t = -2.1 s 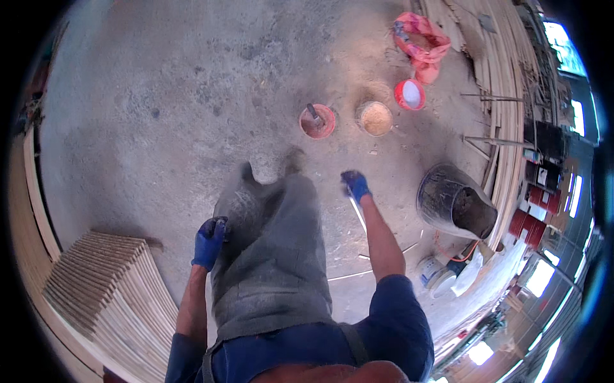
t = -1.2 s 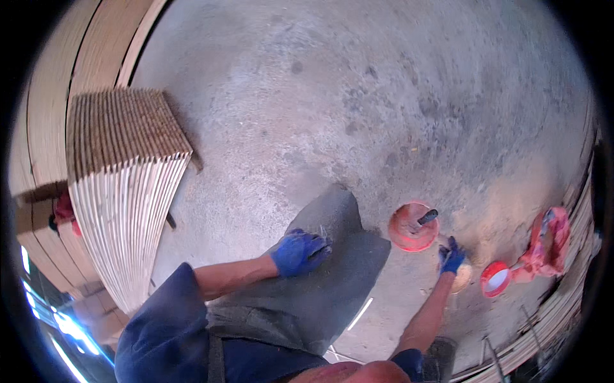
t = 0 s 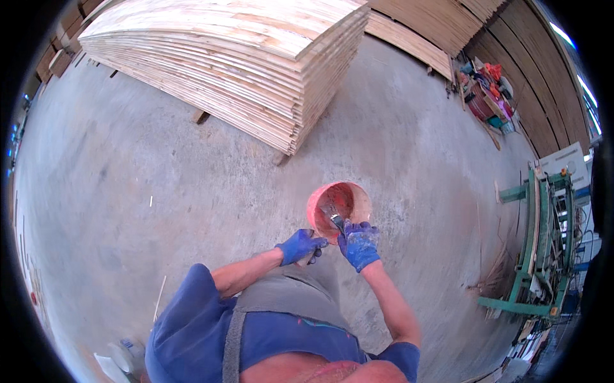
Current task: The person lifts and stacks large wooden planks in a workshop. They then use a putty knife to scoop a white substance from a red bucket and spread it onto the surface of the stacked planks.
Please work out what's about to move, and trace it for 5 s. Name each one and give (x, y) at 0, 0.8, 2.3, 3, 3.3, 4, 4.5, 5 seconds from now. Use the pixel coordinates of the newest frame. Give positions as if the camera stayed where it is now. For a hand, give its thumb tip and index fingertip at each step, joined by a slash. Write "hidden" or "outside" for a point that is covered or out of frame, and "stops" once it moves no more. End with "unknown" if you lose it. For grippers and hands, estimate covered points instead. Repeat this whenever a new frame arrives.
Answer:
red handled bucket: (339, 211) (347, 140) (353, 10) (337, 1) outside (318, 0) outside (255, 7)
putty knife: (337, 219) (355, 149) (371, 11) (355, 8) outside outside outside outside
left hand: (327, 241)/(324, 245) (355, 158)/(346, 161) (373, 10)/(364, 12) (363, 1)/outside outside outside outside outside
right hand: (343, 236)/(348, 224) (362, 144)/(360, 141) (385, 1)/(381, 1) outside outside outside outside outside

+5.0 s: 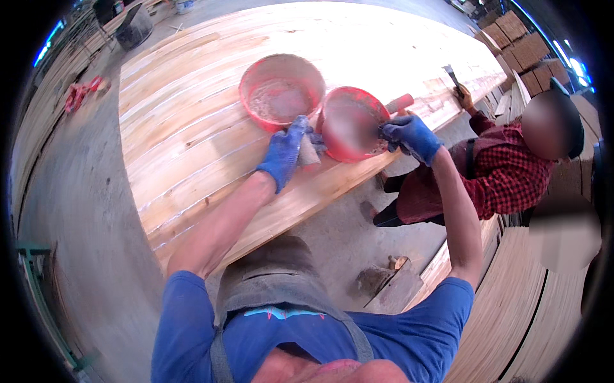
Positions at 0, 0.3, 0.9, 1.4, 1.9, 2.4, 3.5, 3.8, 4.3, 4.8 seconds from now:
red handled bucket: (282, 92) (278, 91) (86, 172) (98, 199) (105, 197) (104, 184) (108, 137) (111, 130) (118, 112) (117, 124)
putty knife: (384, 131) (390, 137) (223, 113) (153, 97) (153, 102) (151, 96) (175, 60) (165, 76) (156, 58) (139, 77)
left hand: (302, 119)/(310, 129) (293, 115)/(307, 126) (100, 203)/(113, 200) (109, 216)/(115, 218) (113, 214)/(118, 216) (107, 190)/(111, 195) (106, 154)/(111, 159) (107, 148)/(111, 153) (110, 131)/(113, 136) (111, 141)/(113, 148)
right hand: (383, 129)/(382, 136) (401, 136)/(391, 130) (241, 139)/(241, 123) (159, 107)/(163, 96) (157, 113)/(156, 102) (153, 101)/(153, 94) (170, 81)/(175, 68) (162, 83)/(167, 74) (147, 74)/(154, 66) (136, 80)/(141, 71)

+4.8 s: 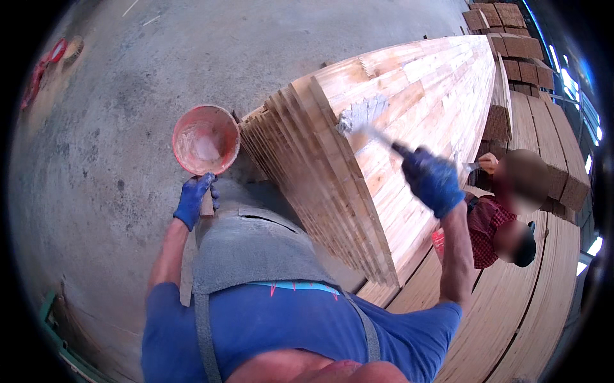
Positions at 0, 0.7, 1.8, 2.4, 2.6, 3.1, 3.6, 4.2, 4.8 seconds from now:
red handled bucket: (206, 141) (208, 165) (323, 25) (242, 45) (234, 55) (221, 72) (212, 76) (233, 58) (420, 68)
putty knife: (391, 144) (368, 140) (397, 143) (370, 114) (386, 130) (393, 125) (389, 113) (397, 98) (442, 290)
left hand: (212, 175)/(214, 182) (217, 197)/(219, 201) (278, 63)/(279, 77) (216, 87)/(219, 100) (211, 94)/(213, 107) (202, 109)/(203, 120) (196, 111)/(197, 121) (209, 91)/(210, 101) (381, 51)/(361, 66)
right hand: (405, 161)/(397, 139) (396, 166)/(378, 146) (406, 160)/(405, 152) (391, 137)/(386, 129) (407, 143)/(401, 136) (411, 134)/(405, 131) (403, 121)/(397, 122) (410, 106)/(407, 110) (430, 286)/(426, 284)

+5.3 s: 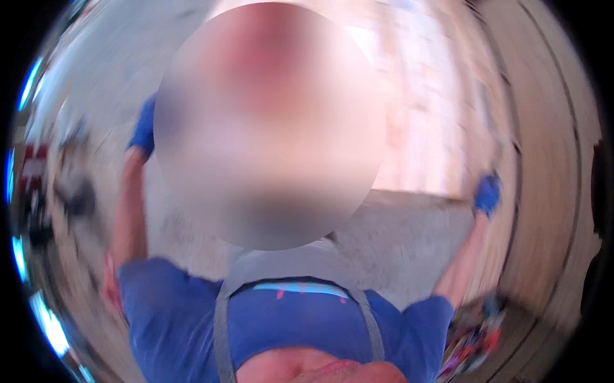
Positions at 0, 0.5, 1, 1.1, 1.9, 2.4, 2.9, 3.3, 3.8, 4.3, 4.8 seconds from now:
putty knife: (496, 161) (496, 149) (491, 146) (488, 139) (505, 197) (295, 228) (253, 219) (227, 246) (248, 244) (220, 257) (214, 231)
large wooden plank panel: (403, 86) (332, 75) (330, 60) (331, 55) (341, 69) (348, 61) stops
left hand: (173, 91)/(178, 92) (176, 135)/(168, 146) (165, 122)/(167, 137) (166, 121)/(163, 129) (196, 171)/(186, 174) (202, 172)/(192, 165) (200, 175)/(203, 147) (185, 154)/(197, 147) (158, 162)/(162, 165) (171, 136)/(172, 141) (166, 90)/(178, 100)
right hand: (485, 174)/(486, 175) (483, 161)/(486, 168) (478, 161)/(481, 166) (479, 159)/(482, 162) (483, 201)/(484, 195) (293, 253)/(301, 233) (240, 238)/(254, 226) (218, 266)/(229, 255) (242, 266)/(254, 256) (205, 284)/(221, 275) (200, 262)/(220, 253)

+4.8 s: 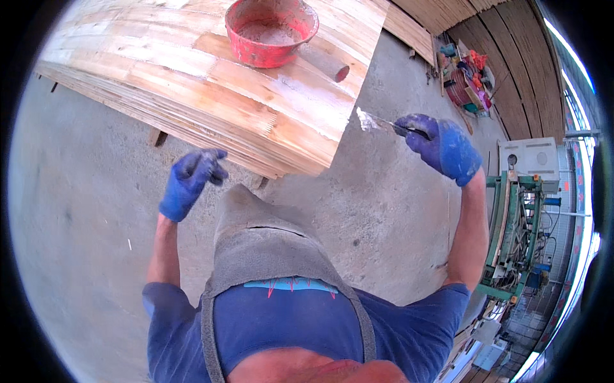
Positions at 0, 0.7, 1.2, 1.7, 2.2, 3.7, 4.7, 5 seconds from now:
red handled bucket: (271, 32) (271, 32) (300, 50) (262, 22) outside (191, 0) stops
putty knife: (389, 125) (315, 47) (387, 11) (310, 25) (365, 99) (279, 86) (376, 133) (387, 117)
left hand: (209, 153)/(221, 152) (211, 35)/(216, 2) (349, 72)/(359, 97) (260, 45)/(277, 59) (191, 3)/(216, 14) (163, 76)/(178, 80) (161, 66)/(173, 70) (162, 63)/(173, 69)
right hand: (413, 138)/(405, 127) (331, 78)/(333, 53) (395, 34)/(395, 30) (334, 46)/(325, 29) (379, 121)/(372, 103) (291, 109)/(289, 90) (395, 152)/(391, 130) (406, 129)/(401, 114)

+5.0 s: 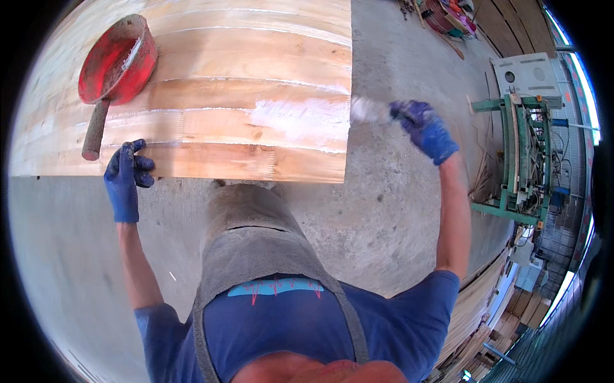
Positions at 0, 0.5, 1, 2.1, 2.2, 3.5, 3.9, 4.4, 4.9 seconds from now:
putty knife: (381, 112) (367, 149) (373, 177) (272, 139) (332, 156) (208, 131) (222, 118) (287, 104) (263, 122)
left hand: (126, 147)/(140, 143) (122, 147)/(136, 145) (125, 145)/(137, 145) (102, 156)/(108, 152) (101, 157)/(107, 153) (102, 153)/(110, 151) (112, 151)/(123, 142) (124, 119)/(127, 122) (130, 113)/(130, 120)
right hand: (404, 121)/(395, 106) (378, 168)/(373, 156) (386, 201)/(380, 186) (261, 173)/(281, 165) (324, 163)/(340, 162) (199, 169)/(216, 136) (245, 147)/(234, 121) (329, 119)/(313, 104) (296, 133)/(282, 121)

